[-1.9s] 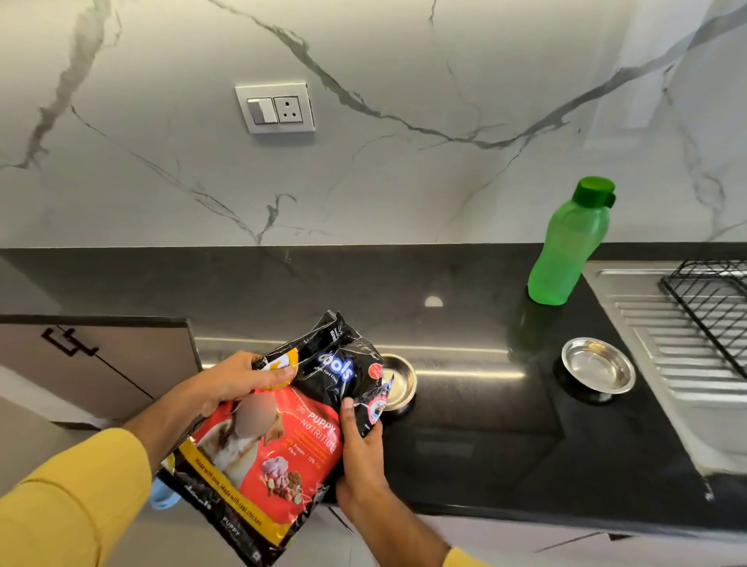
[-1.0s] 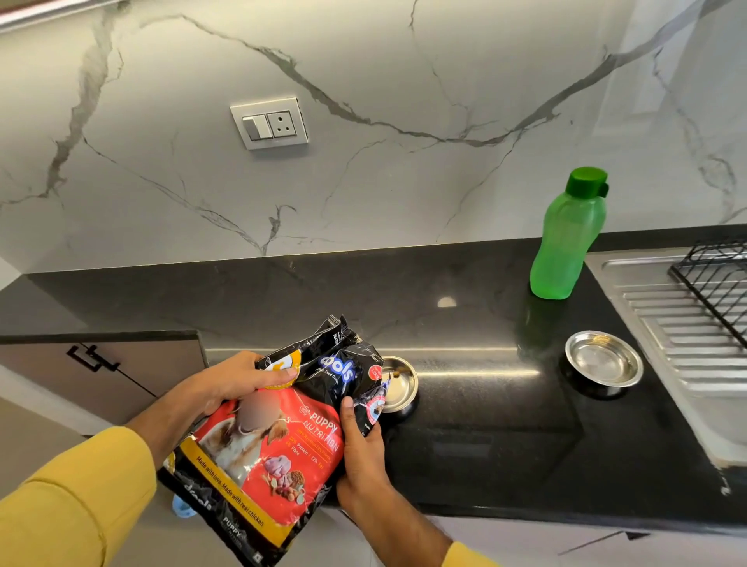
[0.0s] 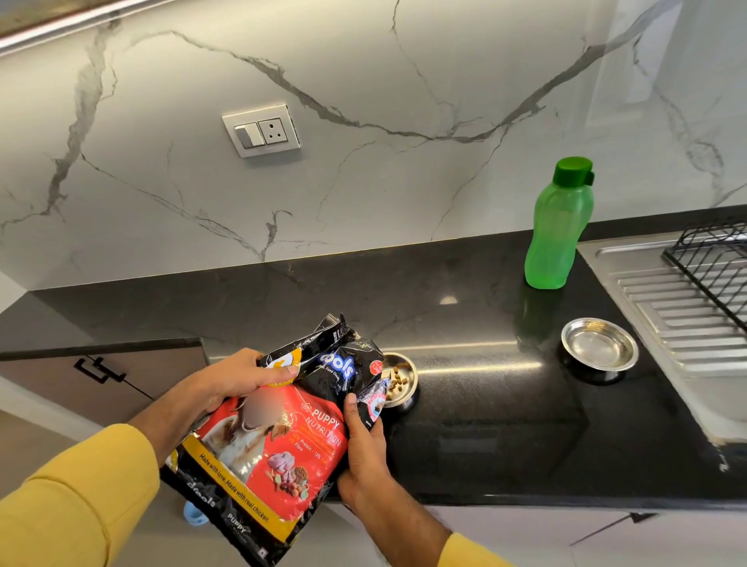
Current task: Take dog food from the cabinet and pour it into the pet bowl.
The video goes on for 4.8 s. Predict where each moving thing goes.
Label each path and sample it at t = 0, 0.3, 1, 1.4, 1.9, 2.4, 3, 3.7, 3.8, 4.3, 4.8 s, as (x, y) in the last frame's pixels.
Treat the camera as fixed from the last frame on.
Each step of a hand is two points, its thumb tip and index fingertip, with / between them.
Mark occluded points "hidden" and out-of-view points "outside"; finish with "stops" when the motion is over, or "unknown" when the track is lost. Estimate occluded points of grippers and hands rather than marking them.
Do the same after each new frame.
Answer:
red and black dog food bag: (280, 435) (280, 437) (280, 436) (281, 437) (280, 440) (282, 441) (266, 414) (191, 125) (184, 70) hidden outside
left hand: (301, 375)/(284, 389) (300, 373)/(284, 388) (299, 370)/(281, 385) (301, 371)/(281, 384) (298, 370)/(276, 379) (291, 379)/(282, 388) (234, 363)/(225, 393) (112, 103)/(149, 119) (84, 12)/(147, 56) outside outside
right hand: (340, 398)/(349, 399) (340, 399)/(349, 399) (338, 397)/(347, 397) (340, 397)/(349, 397) (340, 397)/(348, 394) (337, 398)/(345, 393) (304, 375)/(331, 338) (251, 207)/(276, 83) (253, 135)/(283, 53) outside outside

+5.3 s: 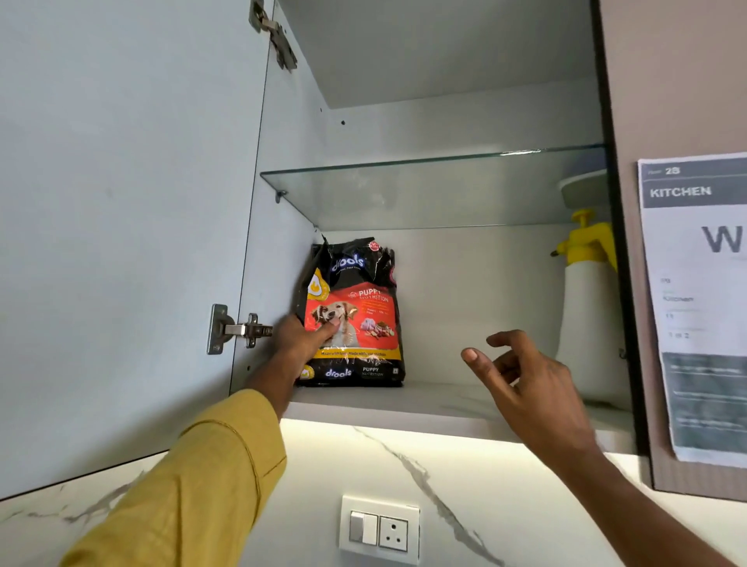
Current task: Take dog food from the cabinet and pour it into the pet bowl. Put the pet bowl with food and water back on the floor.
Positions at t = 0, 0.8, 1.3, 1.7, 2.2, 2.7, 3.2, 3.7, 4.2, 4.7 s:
brown upper cabinet door: (123, 234) (123, 234) (123, 234) (57, 83) (354, 122) (389, 179) (375, 265) hidden hidden hidden
left hand: (340, 323)/(322, 329) (122, 230)/(86, 164) unknown
right hand: (470, 355)/(488, 338) (484, 448)/(493, 447) unknown

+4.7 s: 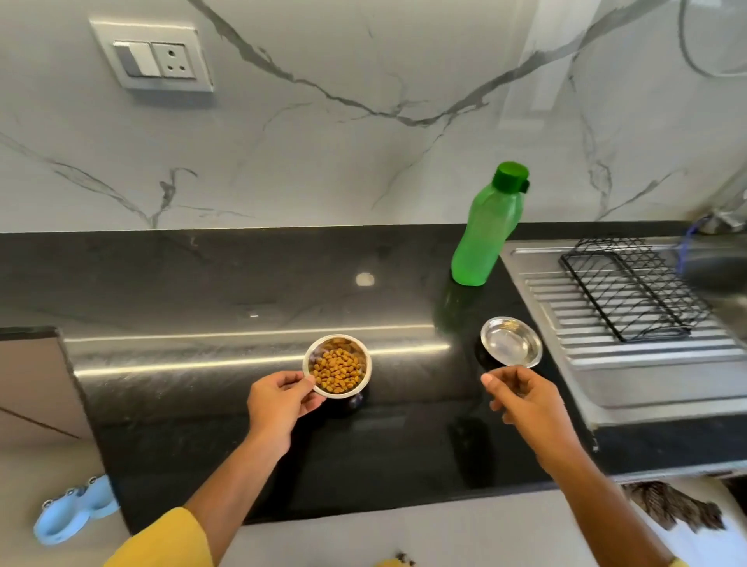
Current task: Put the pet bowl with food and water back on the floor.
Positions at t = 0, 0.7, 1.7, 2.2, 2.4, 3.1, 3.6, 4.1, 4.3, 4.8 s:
steel food bowl: (337, 367) (387, 369) (229, 450) outside outside outside outside (30, 526) (34, 523) (41, 521)
steel water bowl: (510, 344) (503, 343) (374, 361) (65, 472) outside outside (54, 493) (91, 495) stops
left hand: (310, 384)/(308, 380) (357, 388)/(354, 383) (201, 482)/(198, 478) outside outside outside outside (29, 545)/(24, 545) (33, 543)/(28, 544) (36, 540)/(33, 543)
right hand: (492, 378)/(494, 379) (526, 358)/(525, 360) (402, 376)/(405, 373) (94, 485)/(101, 478) outside outside (71, 496)/(73, 492) (107, 497)/(107, 495) stops

